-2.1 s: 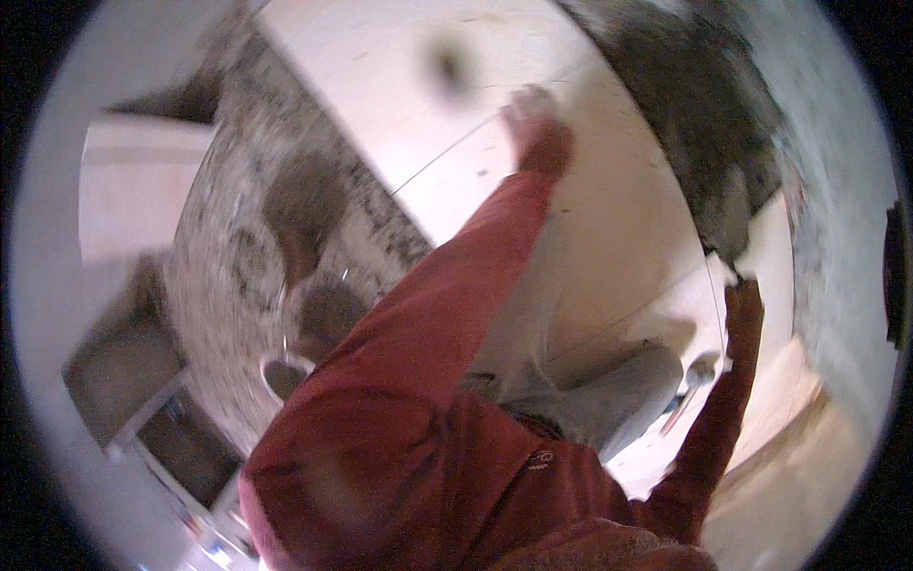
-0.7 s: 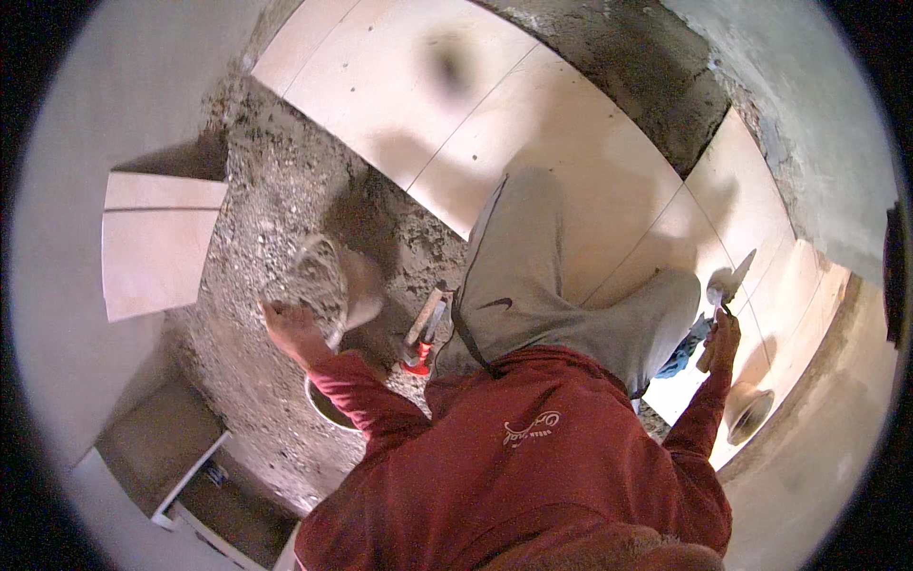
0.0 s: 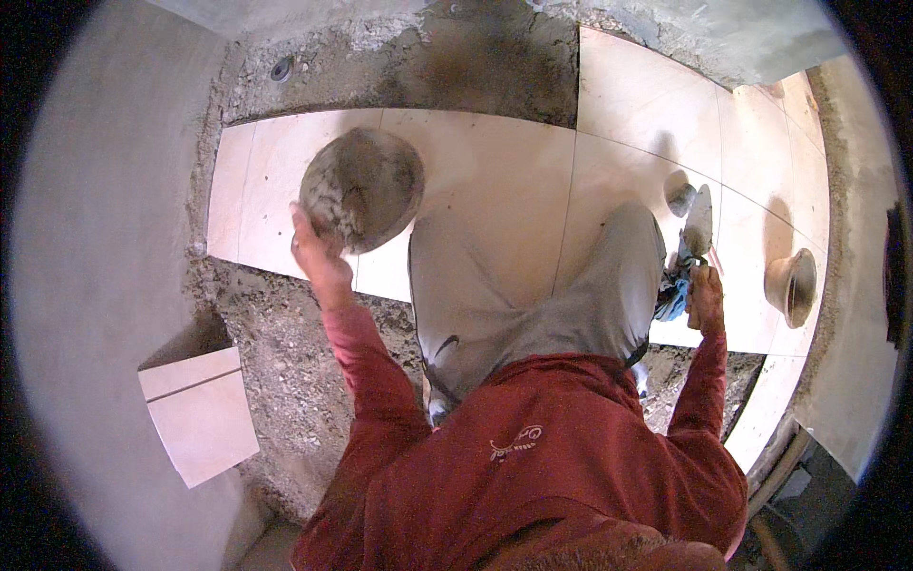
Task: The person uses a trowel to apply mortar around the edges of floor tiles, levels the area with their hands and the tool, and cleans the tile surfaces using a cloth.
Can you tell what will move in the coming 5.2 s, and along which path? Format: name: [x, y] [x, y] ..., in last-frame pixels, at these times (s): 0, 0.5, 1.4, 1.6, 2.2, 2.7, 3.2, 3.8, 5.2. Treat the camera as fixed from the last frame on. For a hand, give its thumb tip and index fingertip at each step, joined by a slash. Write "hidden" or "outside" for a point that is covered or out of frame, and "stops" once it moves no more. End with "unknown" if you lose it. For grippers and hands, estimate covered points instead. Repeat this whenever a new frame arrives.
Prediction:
metal trowel with wooden handle: [698, 228] [572, 144] [399, 193] [416, 175] [611, 22] [608, 37] [615, 44] [631, 44] [424, 157]
mortar-filled bucket with wire handle: [361, 190] [391, 179] stops
left hand: [293, 209]/[320, 206] [326, 205]/[338, 205] [490, 260]/[489, 250] [521, 220]/[518, 212] [497, 185]/[468, 167] [493, 189]/[466, 166] [494, 189]/[467, 164] [500, 186]/[471, 162] [507, 179]/[476, 162]
right hand: [695, 266]/[696, 269] [625, 190]/[630, 175] [435, 205]/[442, 193] [453, 190]/[459, 181] [628, 46]/[631, 35] [632, 61]/[633, 51] [633, 61]/[634, 56] [652, 67]/[661, 73] [489, 152]/[489, 154]

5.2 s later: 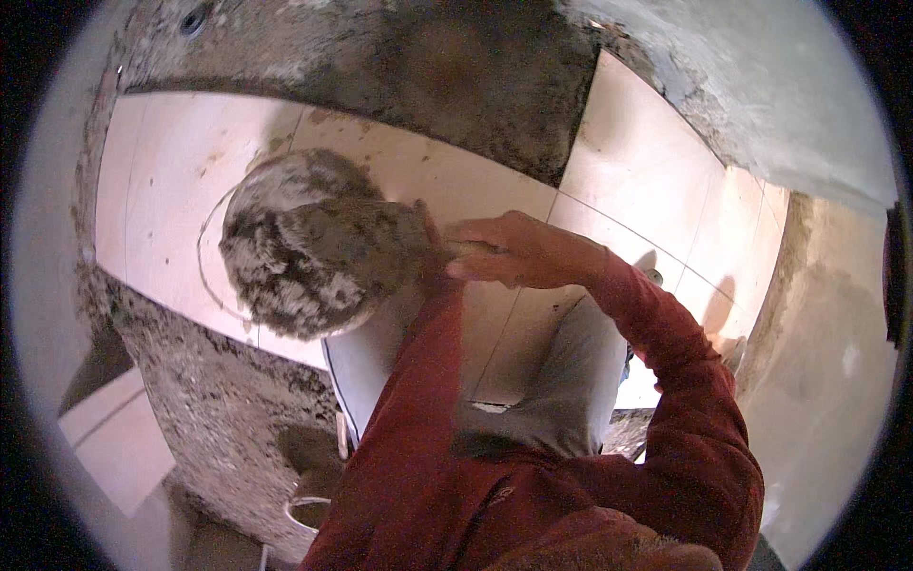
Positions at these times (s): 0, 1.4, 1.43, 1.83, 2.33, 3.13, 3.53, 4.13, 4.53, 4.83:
metal trowel with wooden handle: [364, 236] [626, 64] [630, 64] [607, 84] [337, 183] [344, 239] [549, 141] [599, 84] [609, 55] [619, 60]
left hand: [461, 227]/[427, 201] [443, 237]/[414, 203] [443, 237]/[414, 203] [456, 232]/[424, 200] [466, 223]/[427, 201] [456, 230]/[427, 205] [451, 231]/[421, 203] [442, 239]/[412, 203] stops
right hand: [468, 260]/[460, 241] [639, 92]/[640, 80] [642, 94]/[642, 81] [644, 135]/[646, 119] [375, 209]/[379, 180] [402, 274]/[410, 247] [608, 158]/[589, 147] [627, 131]/[633, 118] [627, 84]/[632, 82] [635, 82]/[638, 85]

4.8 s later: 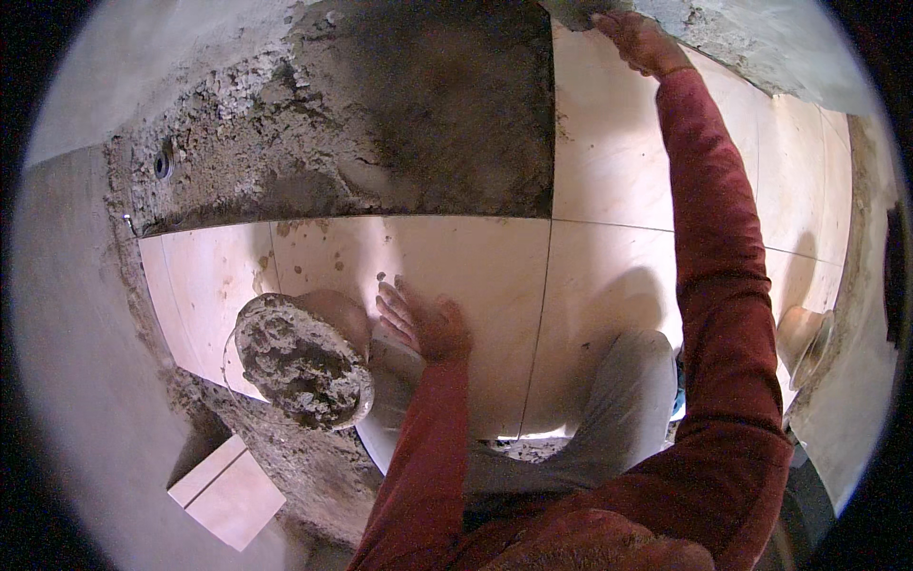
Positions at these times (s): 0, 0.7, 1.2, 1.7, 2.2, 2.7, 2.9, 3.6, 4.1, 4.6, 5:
metal trowel with wooden handle: [571, 11] [465, 171] [318, 367] [338, 373] [318, 383] [594, 45] [618, 64] [630, 28] [703, 47] [642, 29] [670, 20]
left hand: [441, 300]/[396, 278] [456, 289]/[405, 274] [472, 276]/[426, 261] [472, 274]/[424, 260] [460, 290]/[415, 272] [443, 293]/[397, 278] [438, 295]/[394, 278] [433, 300]/[393, 281] [430, 301]/[392, 283] [432, 304]/[393, 282] [438, 304]/[398, 280]
right hand: [601, 32]/[611, 32] [565, 213]/[571, 173] [351, 380]/[348, 370] [365, 379]/[383, 366] [375, 410]/[380, 378] [659, 80]/[650, 93] [707, 112]/[687, 127] [653, 71]/[658, 58] [728, 97]/[734, 87] [682, 79]/[691, 70] [703, 70]/[711, 59]

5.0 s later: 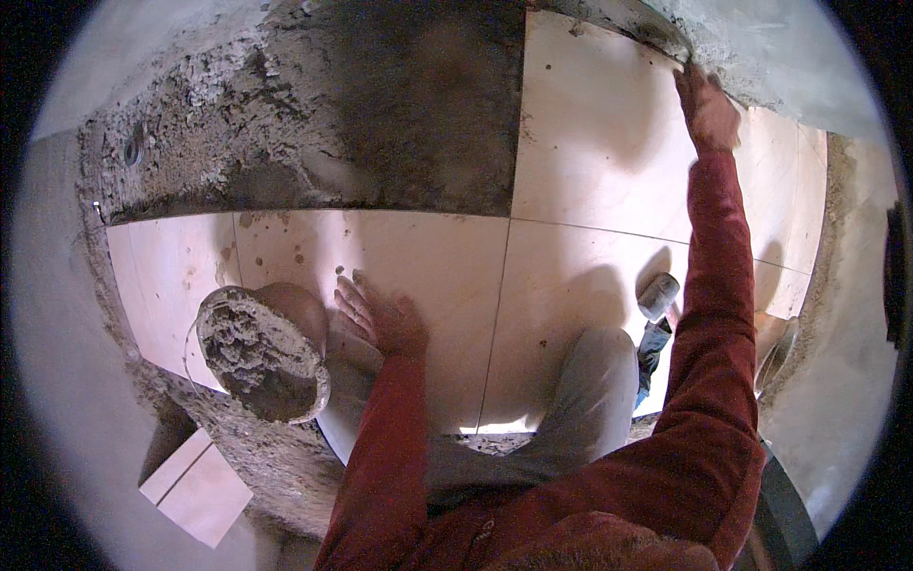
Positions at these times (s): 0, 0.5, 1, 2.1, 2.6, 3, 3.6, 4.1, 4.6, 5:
metal trowel with wooden handle: [649, 27] [386, 191] [269, 347] [550, 39] [578, 77] [587, 17] [639, 20] [607, 21] [665, 31] [582, 48]
left hand: [396, 297]/[356, 273] [414, 278]/[370, 263] [435, 275]/[393, 254] [402, 290]/[363, 271] [401, 294]/[357, 273] stops
right hand: [677, 78]/[688, 67] [507, 241]/[512, 187] [294, 349]/[287, 329] [588, 51]/[588, 68] [619, 132]/[630, 134] [595, 52]/[606, 34] [671, 69]/[682, 60] [610, 60]/[625, 52] [697, 86]/[707, 79] [602, 110]/[616, 103]

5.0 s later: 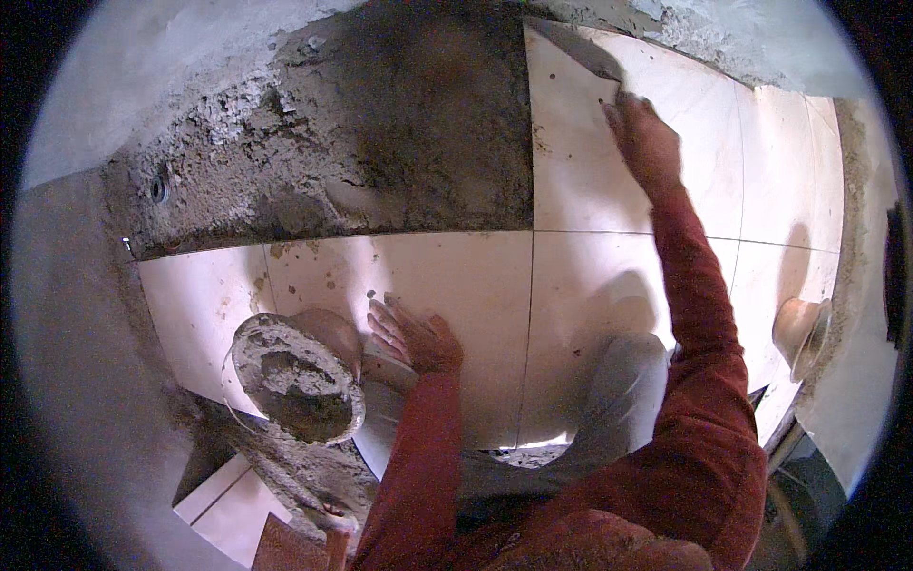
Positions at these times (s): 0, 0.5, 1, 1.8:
metal trowel with wooden handle: [582, 53] [583, 24] [608, 41] [688, 55]
right hand: [610, 112]/[623, 104] [599, 57]/[614, 50] [637, 95]/[645, 84] [700, 115]/[708, 104]

